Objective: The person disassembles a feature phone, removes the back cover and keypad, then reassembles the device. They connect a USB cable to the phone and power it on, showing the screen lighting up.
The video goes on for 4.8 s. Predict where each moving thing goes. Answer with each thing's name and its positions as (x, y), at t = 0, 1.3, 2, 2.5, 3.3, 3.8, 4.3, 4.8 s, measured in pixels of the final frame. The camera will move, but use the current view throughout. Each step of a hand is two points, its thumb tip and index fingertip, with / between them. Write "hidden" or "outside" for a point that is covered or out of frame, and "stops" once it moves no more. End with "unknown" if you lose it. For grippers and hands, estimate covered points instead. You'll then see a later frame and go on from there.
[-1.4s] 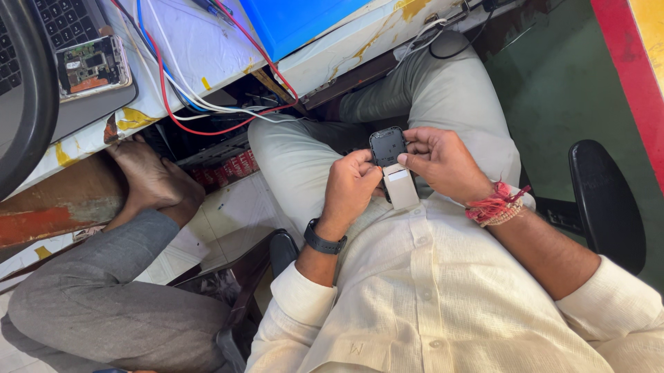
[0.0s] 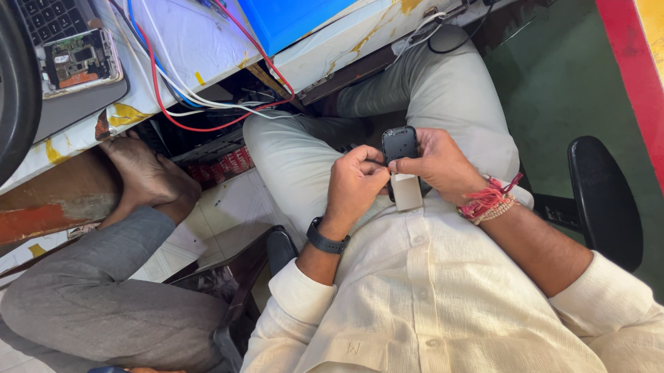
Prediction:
black feature phone: (402, 164) (409, 170) (403, 161) (398, 159) (387, 166) (383, 153) (379, 150) (393, 156)
left hand: (387, 169)/(386, 164) (391, 174)/(394, 166) (393, 161)/(390, 160) (389, 157)/(385, 159) (379, 141)/(383, 138) (373, 139)/(373, 129) (368, 135)/(369, 124) (368, 130)/(383, 130)
right hand: (391, 166)/(388, 152) (396, 167)/(396, 161) (408, 154)/(398, 143) (411, 161)/(400, 146) (394, 145)/(385, 137) (402, 129)/(395, 119) (411, 192)/(391, 167) (409, 135)/(397, 116)

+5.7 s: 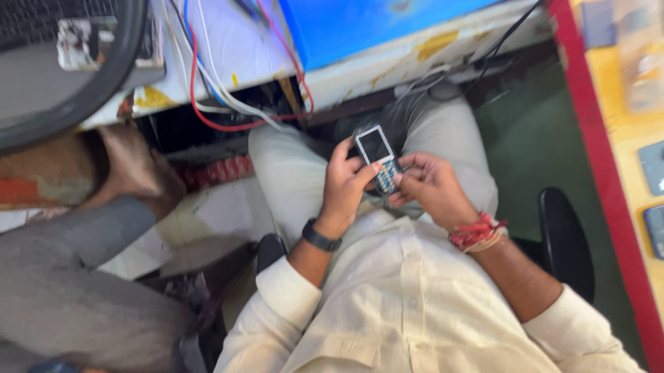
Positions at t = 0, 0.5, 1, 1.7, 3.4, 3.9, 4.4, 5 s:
black feature phone: (379, 160) (347, 155) (321, 160) (369, 165) hidden (379, 172) (374, 170) (358, 160)
left hand: (376, 165)/(362, 136) (349, 146)/(335, 149) (324, 139)/(319, 141) (400, 166)/(362, 156) (386, 176)/(359, 159) (393, 182)/(374, 159) (392, 180)/(382, 135) (358, 147)/(356, 136)
right hand: (399, 177)/(395, 168) (360, 180)/(363, 160) (370, 114)/(394, 133) unknown

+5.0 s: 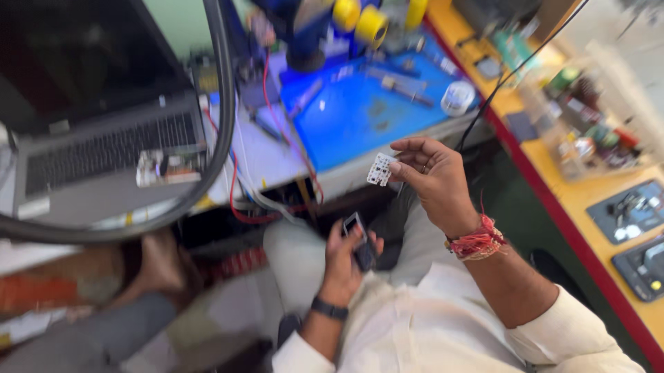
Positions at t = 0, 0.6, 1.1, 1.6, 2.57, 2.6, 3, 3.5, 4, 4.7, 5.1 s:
white keypad membrane: (381, 170) (373, 232) (386, 239) (381, 248) (376, 249) stops
left hand: (358, 228)/(355, 220) (338, 235)/(334, 201) (352, 252)/(334, 200) (356, 254)/(340, 202) stops
right hand: (394, 164)/(393, 149) (384, 222)/(383, 221) (395, 230)/(395, 225) (387, 237)/(387, 232) (380, 237)/(383, 233) stops

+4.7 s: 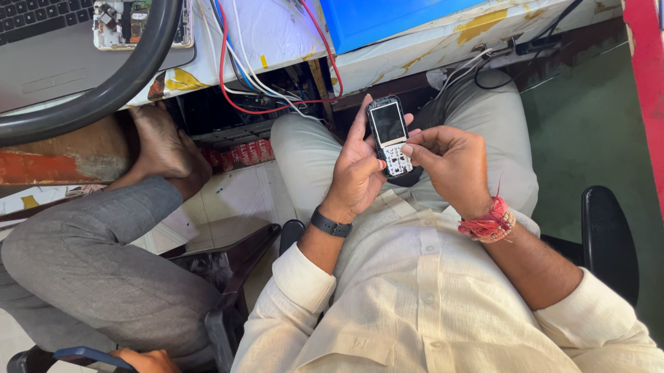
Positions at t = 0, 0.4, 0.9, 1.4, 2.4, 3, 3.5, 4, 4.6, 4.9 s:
black feature phone: (391, 137) (391, 137) (392, 137) (390, 136) (390, 137) (391, 137) (390, 138) (352, 130) (393, 138) (392, 136)
white keypad membrane: (397, 159) (398, 159) (398, 159) (396, 158) (396, 159) (397, 159) (395, 160) (369, 156) (397, 159) (398, 157)
left hand: (380, 166)/(369, 95) (380, 167)/(370, 96) (381, 166)/(370, 94) (386, 164)/(368, 93) (388, 166)/(369, 95) (389, 165)/(371, 95) (391, 163)/(371, 91) (341, 96)/(353, 88) (392, 164)/(371, 94) (392, 165)/(370, 95)
right hand: (406, 148)/(410, 140) (408, 146)/(411, 140) (407, 146)/(410, 139) (405, 146)/(409, 140) (404, 148)/(409, 143) (404, 147)/(409, 142) (403, 147)/(407, 141) (393, 155)/(397, 147) (402, 153)/(409, 135) (402, 150)/(411, 132)

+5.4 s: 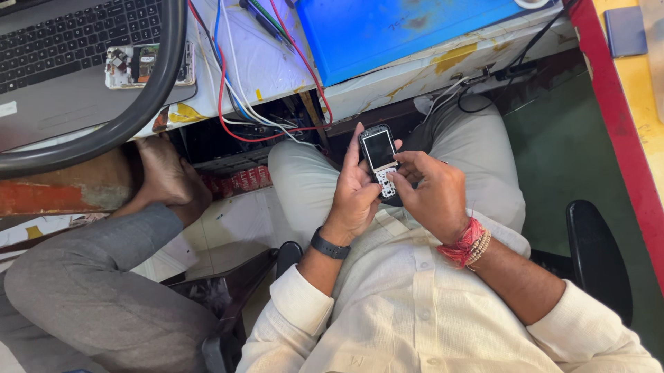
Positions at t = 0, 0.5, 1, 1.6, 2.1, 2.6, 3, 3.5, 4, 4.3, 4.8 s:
black feature phone: (382, 162) (380, 161) (376, 158) (381, 160) (382, 161) (378, 165) (377, 166) (369, 163) (366, 161) (368, 163) (358, 153)
left hand: (382, 189)/(360, 124) (378, 190)/(359, 123) (376, 187)/(353, 122) (378, 188)/(359, 122) (380, 184)/(360, 125) (382, 176)/(358, 133) (381, 177)/(357, 133) (374, 175)/(348, 132) (370, 175)/(346, 132) (378, 171)/(369, 147) (368, 156)/(345, 151)
right hand: (391, 173)/(398, 156) (393, 173)/(401, 155) (405, 169)/(401, 163) (392, 171)/(389, 170) (392, 171)/(387, 172) (390, 173)/(385, 177) (390, 173)/(385, 176) (390, 186)/(385, 180) (395, 183)/(383, 178) (388, 181)/(384, 178) (370, 168)/(378, 166)

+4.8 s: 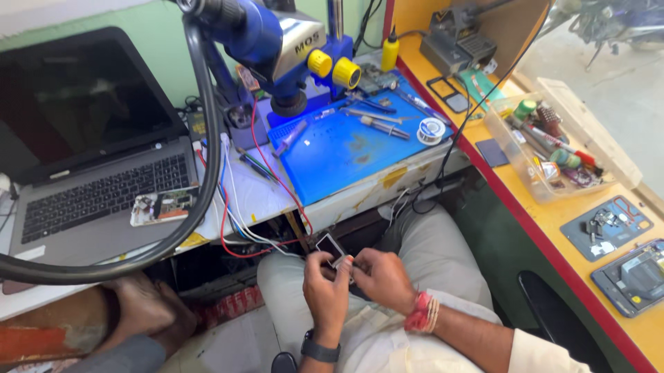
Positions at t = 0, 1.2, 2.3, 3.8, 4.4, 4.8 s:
black feature phone: (337, 258) (326, 277) (342, 282) (347, 287) (346, 259) (338, 259)
flat dark blue phone battery: (493, 152) hidden (372, 270) (343, 296) hidden hidden
left hand: (346, 260)/(326, 258) (312, 275)/(325, 253) (330, 276)/(344, 255) (332, 277)/(347, 255) (341, 262)/(328, 253) (343, 269)/(346, 271)

